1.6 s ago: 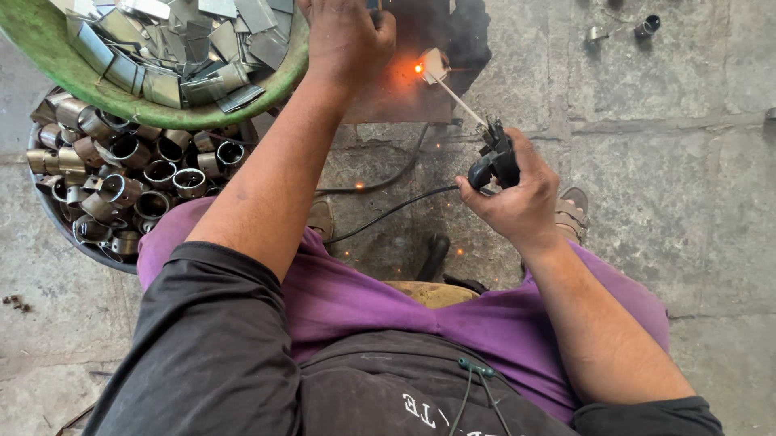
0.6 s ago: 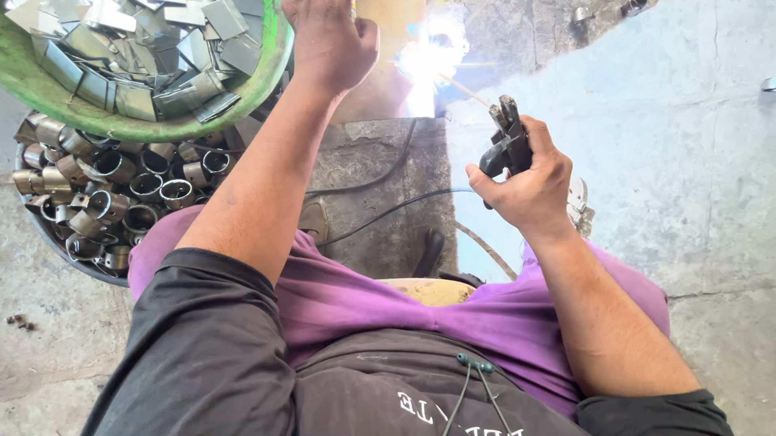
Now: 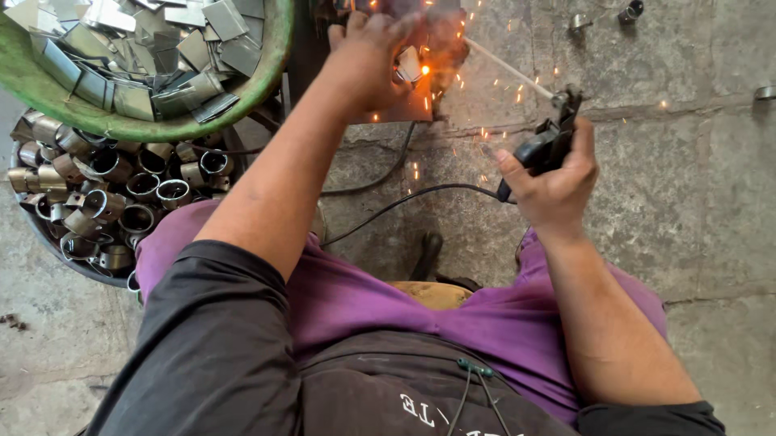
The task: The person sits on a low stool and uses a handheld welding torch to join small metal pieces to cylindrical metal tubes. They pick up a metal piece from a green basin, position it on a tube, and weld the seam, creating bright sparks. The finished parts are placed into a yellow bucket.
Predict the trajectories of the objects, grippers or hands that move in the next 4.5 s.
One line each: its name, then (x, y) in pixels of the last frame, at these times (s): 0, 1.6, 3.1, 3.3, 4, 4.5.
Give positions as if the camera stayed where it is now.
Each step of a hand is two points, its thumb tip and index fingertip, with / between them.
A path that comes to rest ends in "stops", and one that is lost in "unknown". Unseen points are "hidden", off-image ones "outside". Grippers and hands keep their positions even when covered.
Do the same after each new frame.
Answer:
black electrode holder with welding rod: (548, 139) (686, 120) (579, 129) (575, 133) (559, 134) (561, 136)
short steel tube with square cap: (410, 64) outside stops
left hand: (403, 87)/(413, 12) outside (378, 81)/(395, 48) (255, 45)/(272, 5) (399, 83)/(390, 62) (405, 79)/(398, 39)
right hand: (499, 151)/(548, 130) (660, 110)/(694, 98) (539, 130)/(576, 123) (536, 134)/(573, 127) (519, 139)/(556, 130) (516, 144)/(556, 126)

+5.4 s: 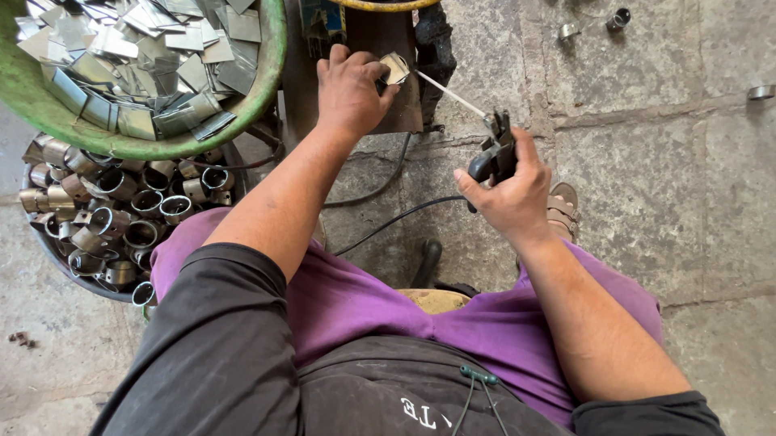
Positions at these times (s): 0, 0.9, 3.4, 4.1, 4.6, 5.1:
black electrode holder with welding rod: (495, 155) (488, 153) (492, 150) (579, 138) (661, 145) (643, 130)
short steel tube: (394, 71) hidden hidden (397, 79) (542, 32) (496, 3)
small square metal plate: (394, 68) hidden hidden (397, 75) (548, 23) hidden
left hand: (393, 89)/(383, 73) (389, 93)/(381, 74) (355, 24)/(346, 1) (401, 96)/(411, 38) (477, 60)/(492, 5) unknown
right hand: (458, 167)/(495, 139) (454, 172)/(486, 136) (456, 158)/(496, 117) (566, 128)/(593, 111) (674, 123)/(687, 114) (662, 106)/(670, 101)

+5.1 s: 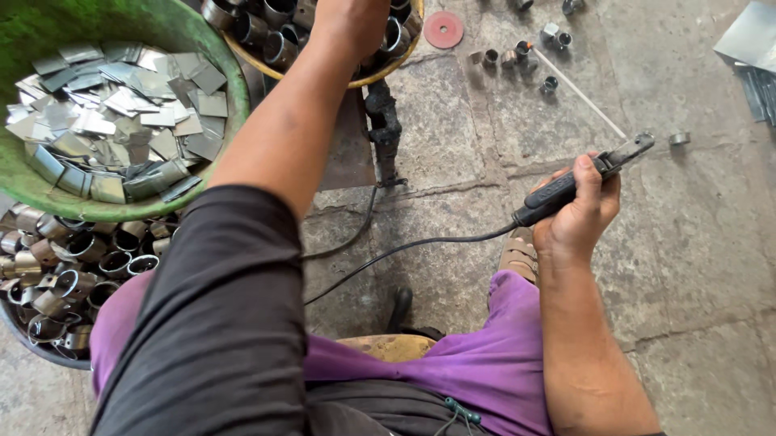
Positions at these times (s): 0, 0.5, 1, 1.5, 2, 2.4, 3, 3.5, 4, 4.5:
black electrode holder with welding rod: (575, 182) (539, 179) (513, 184) (497, 192) (501, 190) (497, 197) (469, 204) (451, 214) stops
short steel tube: hidden (345, 148) (360, 160) stops
small square metal plate: hidden hidden hidden hidden hidden (254, 111) (352, 161) (354, 160) (358, 158) (361, 156)
right hand: (585, 161)/(593, 156) (539, 161)/(553, 156) (501, 169)/(519, 166) (484, 178)/(503, 175) (482, 185)/(502, 182) (474, 191)/(495, 188) (437, 210)/(467, 189) (416, 224)/(451, 202) (412, 231)/(445, 201) (411, 233)/(440, 202)

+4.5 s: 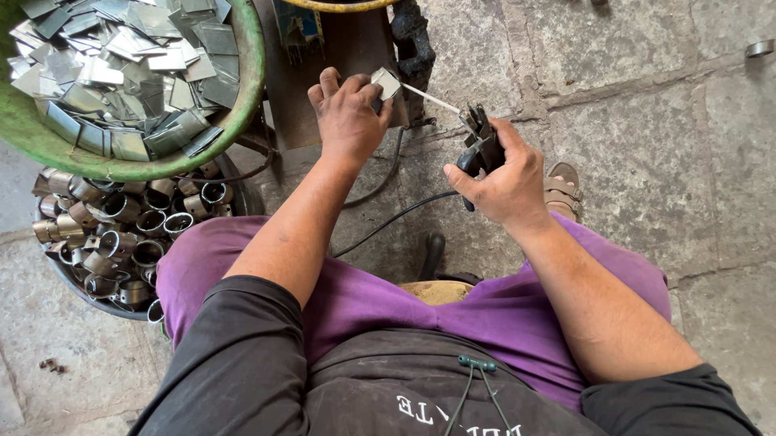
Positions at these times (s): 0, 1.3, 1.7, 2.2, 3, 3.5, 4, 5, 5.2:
black electrode holder with welding rod: (481, 148) (479, 150) (479, 149) (482, 145) (456, 163) (451, 159) (456, 160) (561, 112) (591, 112)
small square metal plate: (384, 84) hidden hidden (380, 91) (381, 93) (381, 93) (381, 93) (368, 91) (385, 98)
left hand: (387, 104)/(377, 94) (387, 115)/(376, 99) (379, 111)/(371, 95) (379, 119)/(375, 93) (319, 46)/(310, 17) (320, 47)/(306, 9) (322, 45)/(308, 16) (377, 112)/(375, 38) (380, 118)/(398, 64)
right hand: (444, 168)/(475, 132) (445, 171)/(471, 137) (448, 170)/(472, 136) (443, 161)/(487, 125) (421, 185)/(451, 136) (417, 183)/(439, 142) (424, 179)/(454, 131) (551, 94)/(573, 79) (590, 87)/(612, 73)

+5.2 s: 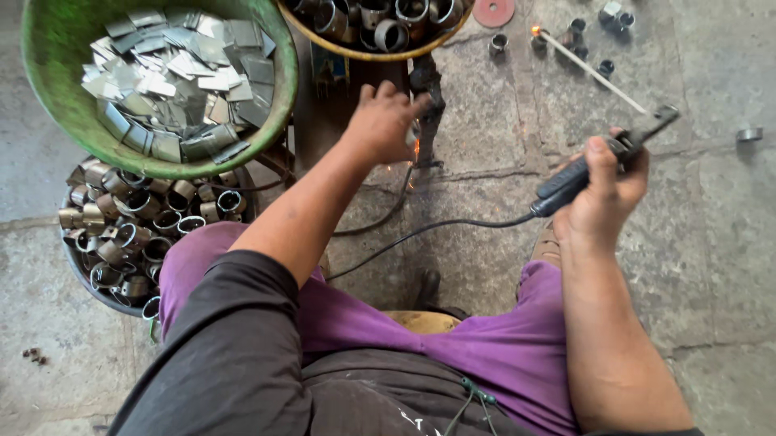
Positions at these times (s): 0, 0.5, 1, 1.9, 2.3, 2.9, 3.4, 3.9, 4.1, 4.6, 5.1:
black electrode holder with welding rod: (597, 163) (645, 159) (627, 149) (586, 151) (574, 157) (565, 161) (557, 169) (539, 172) (534, 174) (511, 183) (497, 189)
short steel tube: (412, 136) (621, 2) (605, 20) (605, 20) (605, 20) (605, 20) (605, 20) (605, 20) (605, 20) hidden hidden
small square metal plate: (412, 133) outside (609, 14) (609, 14) (609, 14) (609, 14) (609, 14) (609, 14) (609, 14) hidden hidden
short steel tube: hidden hidden outside (396, 119) (405, 134) stops
left hand: (402, 152)/(424, 107) (444, 8)/outside outside (392, 118)/(379, 97) (272, 80)/(258, 59) (219, 71)/(220, 55) (239, 80)/(221, 59) (411, 146)/(400, 117) (405, 151)/(393, 124) (405, 153)/(395, 122) (408, 152)/(399, 131)
right hand: (597, 142)/(616, 132) (671, 131)/(678, 129) (637, 123)/(645, 121) (584, 134)/(600, 124) (569, 136)/(587, 127) (552, 144)/(572, 136) (545, 151)/(565, 146) (518, 164)/(540, 155) (511, 169)/(534, 159) (476, 193)/(511, 168) (462, 202)/(499, 175)

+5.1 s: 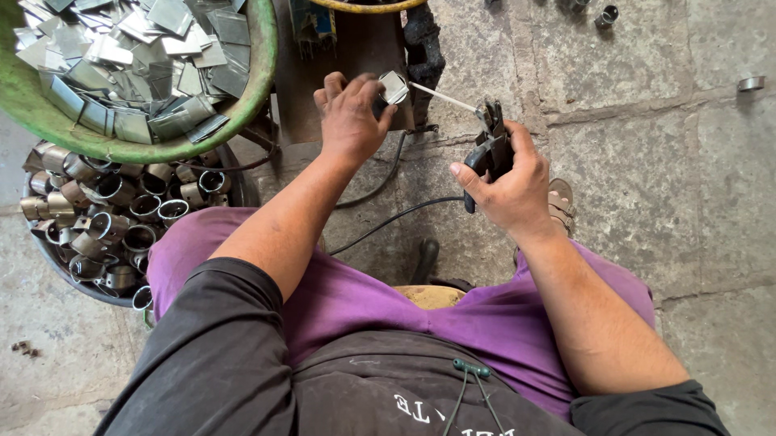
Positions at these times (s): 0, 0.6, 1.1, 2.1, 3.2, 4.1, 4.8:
black electrode holder with welding rod: (489, 150) (489, 151) (490, 151) (481, 156) (484, 153) (493, 148) (458, 163)
left hand: (391, 110)/(381, 86) (391, 111)/(377, 68) (392, 110)/(385, 93) (392, 108)/(384, 99) (388, 112)/(383, 101) (392, 113)/(385, 95) (331, 58)/(323, 2)
right hand: (451, 167)/(491, 134) (451, 166)/(491, 132) (451, 166)/(491, 133) (444, 176)/(478, 134) (449, 174)/(481, 135) (454, 159)/(499, 125) (421, 186)/(455, 139)

